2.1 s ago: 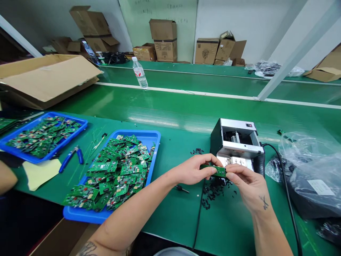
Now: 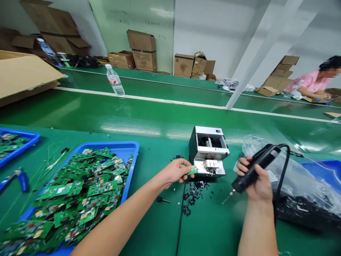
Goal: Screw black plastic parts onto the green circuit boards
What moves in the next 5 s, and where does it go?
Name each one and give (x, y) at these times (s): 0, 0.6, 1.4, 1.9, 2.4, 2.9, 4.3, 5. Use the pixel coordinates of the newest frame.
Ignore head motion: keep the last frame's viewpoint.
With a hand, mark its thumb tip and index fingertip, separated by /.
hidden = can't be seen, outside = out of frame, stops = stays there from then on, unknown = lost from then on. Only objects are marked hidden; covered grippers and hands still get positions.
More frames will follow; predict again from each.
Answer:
black electric screwdriver: (256, 169) (264, 151) (249, 150) (243, 150) (228, 137) (229, 139) (242, 151) (240, 152)
right hand: (256, 164)/(246, 160) (304, 150)/(255, 137) (270, 161)/(232, 147) (302, 160)/(233, 140) (257, 144)/(212, 134) (251, 150)/(210, 139) (284, 164)/(221, 144) (277, 169)/(217, 150)

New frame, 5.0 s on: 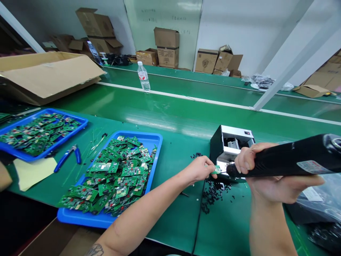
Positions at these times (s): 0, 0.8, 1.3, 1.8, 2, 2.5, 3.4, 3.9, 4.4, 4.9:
black electric screwdriver: (285, 159) hidden hidden (255, 182) stops
green circuit board: (216, 170) (196, 138) (202, 132) stops
green circuit board: hidden hidden hidden hidden hidden (182, 148) (190, 163) (186, 169) stops
left hand: (217, 169)/(215, 169) (201, 145)/(198, 134) (183, 141)/(186, 130) (121, 157)/(116, 149) (127, 152)/(119, 144) (181, 140)/(185, 147) (190, 159)/(188, 159) (189, 169)/(189, 167) (188, 173)/(193, 172) (189, 170)/(192, 170)

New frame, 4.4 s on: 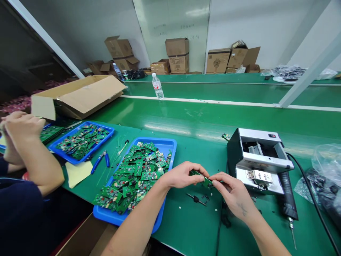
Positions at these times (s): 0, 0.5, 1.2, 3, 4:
black electric screwdriver: (288, 195) (288, 195) (288, 195) outside (324, 158)
green circuit board: (202, 178) (204, 176) (206, 176) (234, 176) (236, 178)
small black plastic part: (210, 181) (212, 178) (213, 179) (239, 176) (240, 178)
left hand: (205, 179)/(209, 178) (205, 176)/(209, 176) (207, 176)/(210, 177) (232, 173)/(233, 175) (233, 175)/(234, 177)

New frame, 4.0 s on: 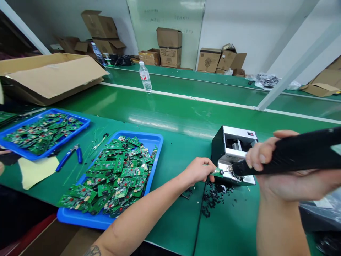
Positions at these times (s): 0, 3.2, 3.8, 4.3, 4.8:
black electric screwdriver: (290, 154) (274, 157) (271, 157) (287, 174) (258, 187)
green circuit board: (217, 173) (218, 172) (218, 172) (207, 164) (201, 162)
left hand: (215, 170)/(216, 172) (216, 170)/(217, 172) (216, 170)/(217, 172) (208, 163)/(207, 164) (207, 160)/(202, 163)
right hand: outside/(270, 133) outside/(263, 141) outside/(252, 148) (302, 163)/(285, 162) (259, 168)/(262, 170)

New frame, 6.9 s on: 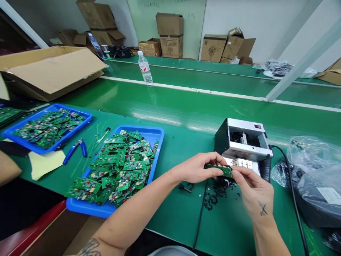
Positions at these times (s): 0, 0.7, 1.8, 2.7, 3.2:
right hand: (234, 172)/(233, 170) (232, 173)/(231, 171) (232, 170)/(230, 167) (232, 173)/(229, 170) (229, 173)/(226, 172)

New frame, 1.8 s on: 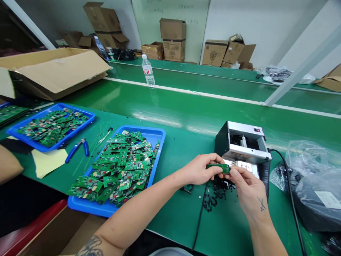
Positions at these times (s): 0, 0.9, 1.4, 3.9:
black electric screwdriver: (264, 174) (264, 174) (264, 174) (289, 147)
left hand: (224, 170)/(226, 168) (225, 175)/(227, 173) (223, 175)/(225, 174) (224, 166)/(218, 166)
right hand: (232, 172)/(229, 169) (232, 175)/(229, 172) (228, 175)/(226, 174) outside/(275, 133)

